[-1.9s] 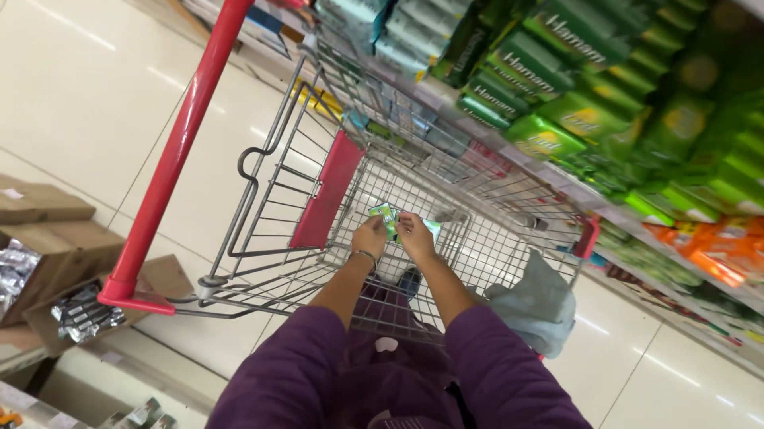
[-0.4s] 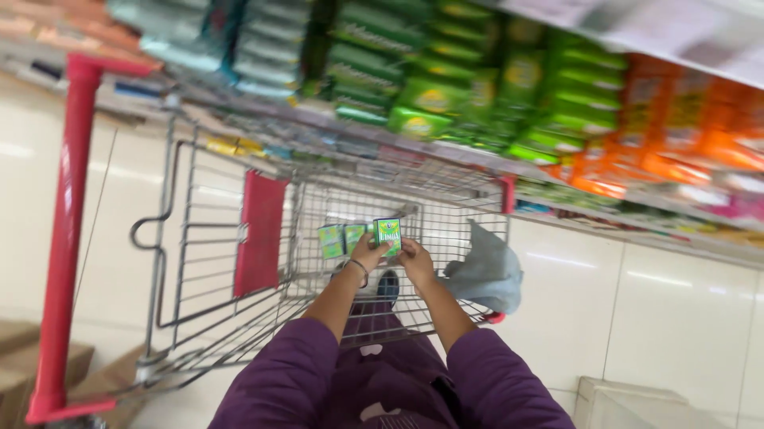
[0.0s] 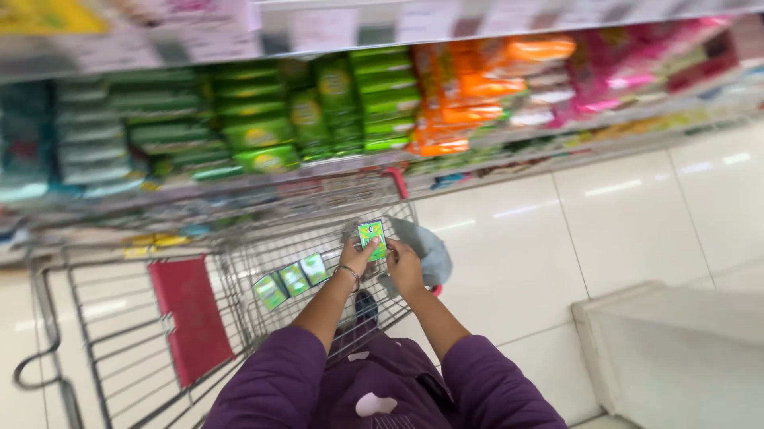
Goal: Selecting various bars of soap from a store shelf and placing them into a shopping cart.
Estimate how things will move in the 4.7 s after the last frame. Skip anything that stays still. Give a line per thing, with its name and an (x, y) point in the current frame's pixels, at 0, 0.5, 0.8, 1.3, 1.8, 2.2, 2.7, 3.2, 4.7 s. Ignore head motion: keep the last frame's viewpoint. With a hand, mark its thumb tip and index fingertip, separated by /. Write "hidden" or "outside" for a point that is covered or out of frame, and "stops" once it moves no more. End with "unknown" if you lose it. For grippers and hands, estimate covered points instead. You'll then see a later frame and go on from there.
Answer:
green Limda soap box: (372, 238) (405, 251) (398, 250) (365, 253) (328, 270) (319, 277) (312, 275) (318, 300) (291, 273)
grey cleaning cloth: (420, 253) (418, 262) (418, 248) (382, 254) (351, 259) (340, 308) (326, 299) (343, 302) (307, 290)
left hand: (378, 239)/(365, 240) (411, 250)/(396, 248) (406, 246)/(395, 242) (345, 235)/(371, 226) (302, 252)/(333, 234) (300, 263)/(314, 247) (281, 270)/(311, 250) (299, 281)/(322, 254) (266, 263)/(293, 248)
right hand: (389, 251)/(388, 240) (434, 260)/(443, 263) (434, 249)/(434, 251) (377, 270)/(372, 256) (348, 284)/(337, 271) (352, 297)/(349, 279) (338, 323)/(320, 312) (336, 296)/(333, 272) (317, 317)/(306, 298)

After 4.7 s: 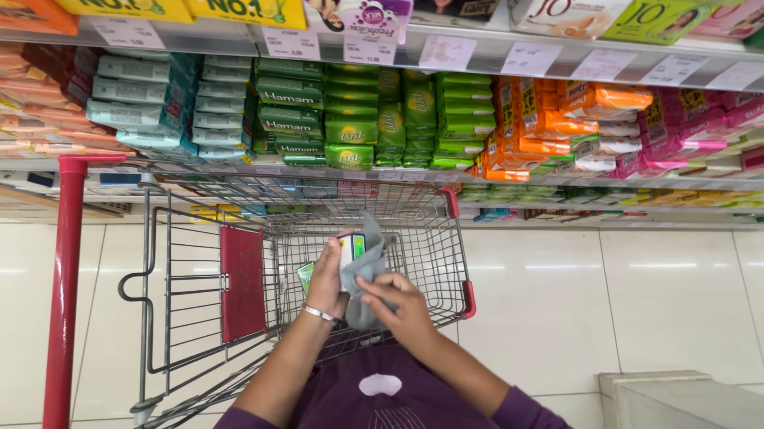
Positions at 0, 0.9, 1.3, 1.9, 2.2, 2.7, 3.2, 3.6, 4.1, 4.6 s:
green Limda soap box: (351, 255) (348, 252) (351, 268) (345, 262) (352, 258) (369, 286) (367, 289) (356, 272) (373, 278) (382, 281)
grey cleaning cloth: (364, 272) (364, 263) (375, 274) (377, 253) (372, 270) (382, 265) (380, 255) (368, 271) (393, 264) (398, 294)
left hand: (334, 240)/(356, 234) (324, 251)/(353, 232) (318, 254)/(357, 243) (346, 258)/(339, 254) (346, 255)/(345, 251) (355, 259)/(368, 253) (359, 263)/(376, 256) (331, 254)/(360, 242) (391, 307)/(378, 244) (382, 307)/(378, 258)
right hand: (368, 298)/(362, 279) (360, 291)/(355, 271) (372, 281)/(369, 262) (374, 305)/(362, 285) (373, 298)/(365, 277) (383, 275)/(378, 261) (374, 276)/(372, 254) (370, 299)/(364, 279) (401, 286)/(399, 265) (398, 279)/(388, 263)

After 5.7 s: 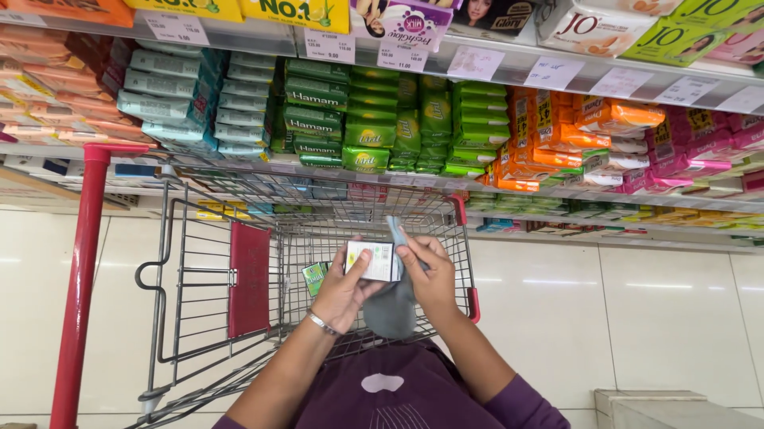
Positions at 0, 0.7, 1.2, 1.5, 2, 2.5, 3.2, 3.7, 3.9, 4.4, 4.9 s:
green Limda soap box: (372, 261) (334, 247) (374, 275) (421, 274) (457, 300) (446, 296) (406, 260) (348, 191) (321, 143) outside hidden
grey cleaning cloth: (392, 300) (370, 285) (384, 291) (445, 276) (455, 285) stops
left hand: (358, 251)/(357, 239) (324, 238)/(316, 227) (374, 267)/(370, 248) (421, 265)/(420, 248) (460, 291)/(458, 293) (444, 292)/(436, 274) (396, 270)/(391, 246) (341, 206)/(328, 170) (311, 167)/(291, 116) outside unknown
right hand: (398, 254)/(399, 234) (387, 266)/(386, 258) (413, 253)/(410, 242) (475, 266)/(470, 257) (493, 294)/(496, 285) (489, 302)/(490, 291) (412, 272)/(414, 252) (362, 202)/(363, 169) (341, 158)/(344, 109) outside unknown

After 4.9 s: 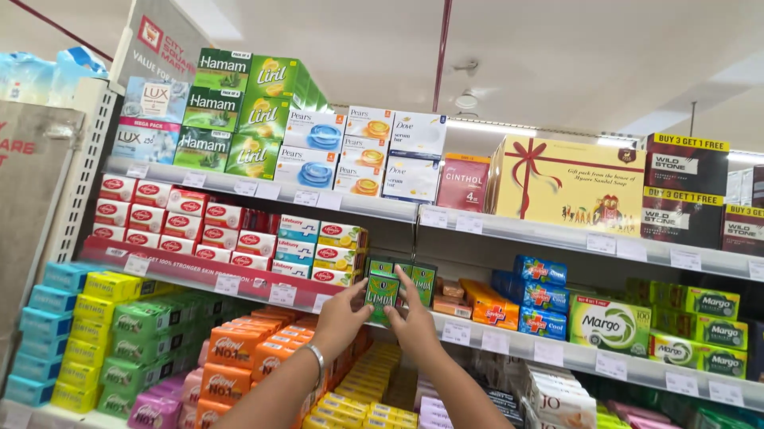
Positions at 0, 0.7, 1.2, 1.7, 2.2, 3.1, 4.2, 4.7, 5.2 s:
green Limda soap box: (381, 298) (387, 273) (382, 267) (383, 265) (383, 265) hidden hidden hidden hidden
left hand: (371, 307)/(366, 278) (377, 278)/(374, 270) (368, 272)/(367, 267) (374, 295)/(381, 272) outside/(375, 373) outside outside outside outside
right hand: (386, 310)/(399, 269) (388, 283)/(400, 256) (385, 279)/(399, 252) (390, 290)/(396, 270) (378, 419)/(386, 374) outside outside outside outside

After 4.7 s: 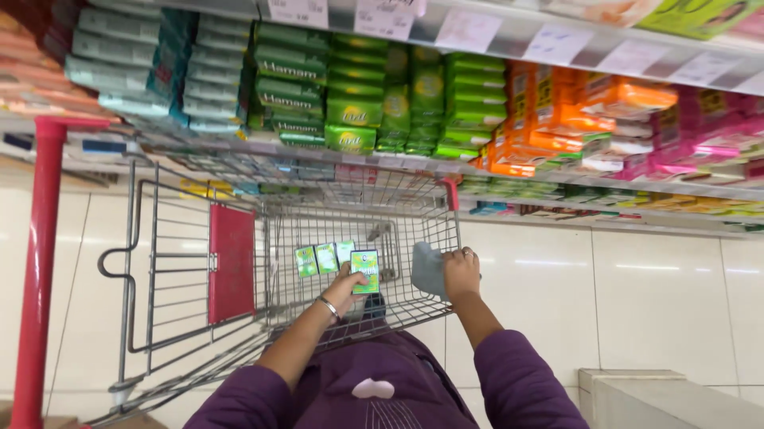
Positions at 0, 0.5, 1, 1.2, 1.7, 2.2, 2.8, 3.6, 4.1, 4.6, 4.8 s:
green Limda soap box: (365, 272) (370, 254) (343, 243) (335, 230) (349, 244) (341, 255) (326, 260) (316, 282) (336, 282) (322, 265) (323, 256)
grey cleaning cloth: (430, 271) (386, 256) (363, 271) (361, 270) (374, 268) (359, 259) (373, 278) (360, 283) (359, 280) (362, 267) (351, 272)
left hand: (365, 278)/(363, 261) (356, 238)/(372, 220) (340, 232)/(353, 225) (332, 216)/(335, 209) (326, 225)/(350, 221) (326, 235)/(345, 217) (287, 239)/(332, 217) (335, 301)/(325, 256) (304, 257)/(338, 263) (293, 259)/(322, 250) (297, 260)/(328, 254)
right hand: (450, 270)/(448, 256) (387, 248)/(384, 230) (365, 245)/(363, 222) (359, 264)/(356, 242) (358, 239)/(358, 216) (348, 253)/(346, 233) (335, 274)/(328, 254) (345, 269)/(335, 253) (343, 260)/(337, 247) (333, 278)/(329, 258) (334, 299)/(317, 289)

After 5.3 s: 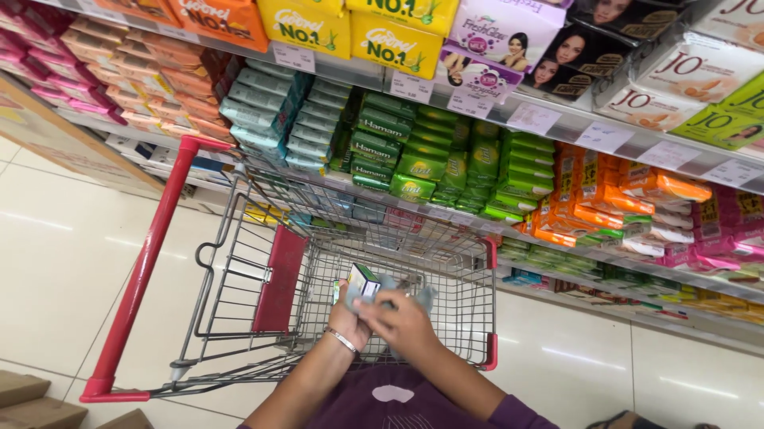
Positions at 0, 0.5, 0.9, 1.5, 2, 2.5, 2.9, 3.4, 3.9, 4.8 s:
green Limda soap box: (362, 287) (355, 280) (347, 285) (349, 292) (355, 293) (383, 307) (430, 315) (471, 334) (463, 328) (411, 154)
grey cleaning cloth: (394, 296) (376, 315) (367, 309) (378, 318) (394, 279) (429, 293) (463, 300) (475, 301) (475, 301) hidden
left hand: (341, 281)/(368, 278) (338, 274)/(371, 271) (329, 271)/(366, 267) (320, 268)/(351, 255) (327, 269)/(359, 261) (375, 279)/(390, 275) (443, 306)/(443, 292) (479, 329)/(482, 331) (462, 321)/(458, 310) (396, 158)/(391, 133)
right hand: (370, 314)/(363, 298) (368, 303)/(359, 289) (359, 308)/(359, 287) (371, 304)/(369, 293) (422, 273)/(424, 265) (459, 277)/(458, 268) (521, 314)/(520, 307) (527, 342)/(528, 329) (489, 332)/(487, 323) (419, 194)/(459, 120)

